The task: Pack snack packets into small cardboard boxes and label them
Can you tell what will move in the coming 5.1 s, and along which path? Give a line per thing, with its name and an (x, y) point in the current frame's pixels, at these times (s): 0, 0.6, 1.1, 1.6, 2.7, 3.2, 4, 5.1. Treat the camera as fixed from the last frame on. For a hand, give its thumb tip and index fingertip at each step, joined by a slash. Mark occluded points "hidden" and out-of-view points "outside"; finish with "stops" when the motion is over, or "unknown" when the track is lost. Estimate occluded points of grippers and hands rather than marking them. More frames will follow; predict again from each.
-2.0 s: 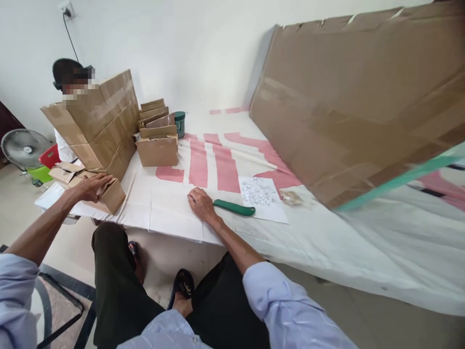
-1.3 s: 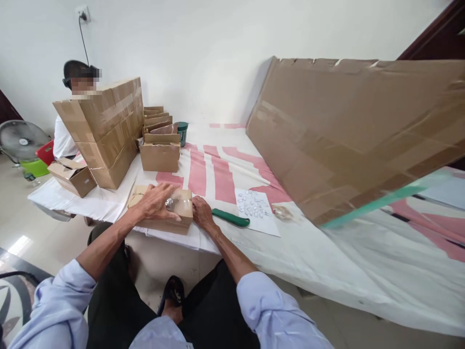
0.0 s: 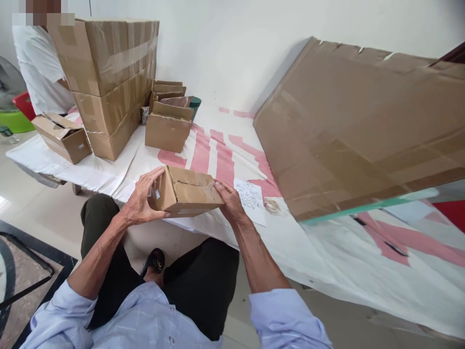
left hand: (168, 214)/(165, 170) (177, 219)/(168, 173) (194, 210)/(187, 170) (197, 209)/(191, 170) (192, 206)/(192, 171) (194, 213)/(193, 171) stops
right hand: (214, 183)/(209, 181) (218, 178)/(216, 173) (185, 189)/(176, 189) (185, 188)/(176, 188) (178, 186)/(174, 185) (181, 186)/(177, 187) (190, 186)/(184, 189) (190, 184)/(183, 183)

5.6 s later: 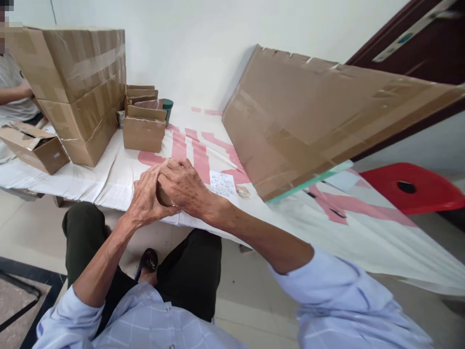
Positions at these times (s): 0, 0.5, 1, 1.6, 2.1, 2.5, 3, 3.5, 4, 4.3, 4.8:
small taped cardboard box: (167, 188) (178, 181) (158, 183) (150, 182) (151, 183) (152, 183) (153, 183) (153, 184) (156, 189) (157, 197) (153, 199)
small white label sticker: hidden hidden (240, 176) (230, 188) (220, 191) hidden hidden hidden hidden hidden hidden
left hand: (176, 207)/(168, 167) (170, 201)/(163, 165) (140, 200)/(131, 163) (135, 198)/(122, 167) (137, 196)/(124, 167) (138, 197)/(125, 168) (138, 199)/(125, 168) (138, 198)/(124, 169) (134, 206)/(123, 173) (132, 211)/(124, 181) (135, 213)/(127, 186)
right hand: (164, 182)/(158, 183) (153, 179)/(150, 179) (239, 175)/(238, 180) (231, 189)/(229, 190) (222, 188)/(220, 189) (219, 190)/(217, 191) (216, 190)/(213, 190) (219, 194)/(214, 196) (232, 207)/(225, 210) (211, 193)/(204, 193) (163, 191)/(161, 193)

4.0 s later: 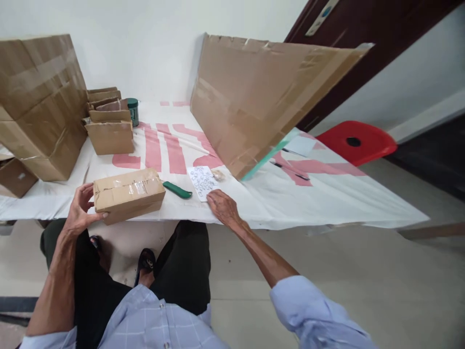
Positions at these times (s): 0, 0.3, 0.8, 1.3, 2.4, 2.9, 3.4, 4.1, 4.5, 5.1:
small taped cardboard box: (129, 195) (131, 203) (126, 206) (125, 206) (131, 204) (131, 205) (130, 206) (130, 203) (130, 200) (127, 200)
green utility knife: (177, 190) (177, 190) (177, 190) (177, 190) (176, 192) (150, 186) (135, 189) (172, 160) (173, 196) hidden
left hand: (108, 217)/(93, 186) (107, 223)/(95, 194) (110, 225)/(98, 198) (116, 222)/(105, 195) (114, 218)/(106, 196) (114, 218)/(106, 197) (115, 220)/(107, 198) (114, 217)/(103, 189) (115, 218)/(101, 185) (116, 218)/(100, 185)
right hand: (207, 197)/(203, 200) (182, 188)/(176, 189) (134, 196)/(134, 198) (135, 197)/(137, 201) (175, 198)/(177, 196) (153, 185)/(150, 187) (136, 189)/(138, 191) (169, 167)/(169, 168) (166, 179)/(164, 181) (140, 193)/(138, 195)

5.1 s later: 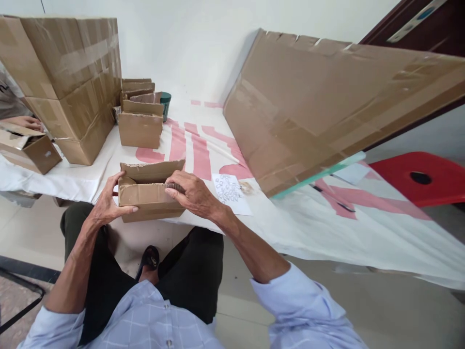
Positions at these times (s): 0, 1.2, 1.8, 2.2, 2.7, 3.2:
right hand: (167, 189)/(164, 190) (164, 215)/(167, 223) (164, 199)/(162, 193) (166, 200)/(165, 195) (164, 200)/(156, 193) (157, 199)/(149, 190)

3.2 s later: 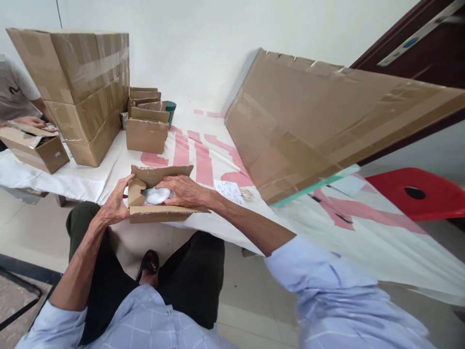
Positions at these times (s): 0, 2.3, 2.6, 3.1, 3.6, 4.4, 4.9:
small taped cardboard box: (159, 196) (169, 194) (169, 194) (169, 194) (169, 194) (169, 194) (169, 187)
pink and white snack packet: (158, 196) (144, 113) (140, 143) (140, 151) (141, 146) (148, 137) (153, 130)
small open cardboard box: (147, 132) (147, 132) (147, 132) (147, 132) (147, 132) (158, 116) (165, 104)
left hand: (143, 212)/(136, 174) (132, 116)/(126, 111) (133, 140)/(128, 134) (130, 159)/(130, 152) (142, 153)/(145, 155) unknown
right hand: (163, 201)/(155, 191) (196, 132)/(194, 119) (200, 188)/(197, 181) (195, 207)/(192, 196) (197, 209)/(194, 195) (199, 206)/(197, 192) (193, 202)/(193, 194)

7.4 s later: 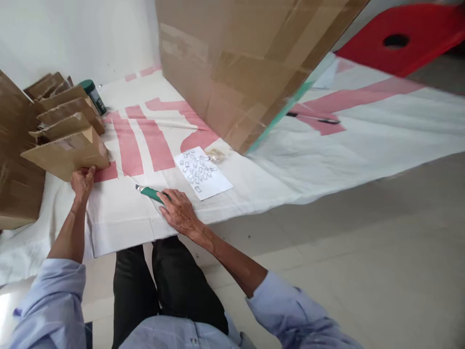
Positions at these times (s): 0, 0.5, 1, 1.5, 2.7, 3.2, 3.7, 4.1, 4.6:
left hand: (94, 168)/(92, 175) (91, 162)/(93, 166) (105, 219)/(102, 216) (103, 220)/(103, 217) unknown
right hand: (162, 207)/(155, 195) (164, 203)/(157, 194) (162, 203)/(153, 194) (160, 203)/(153, 194) (163, 212)/(158, 203) stops

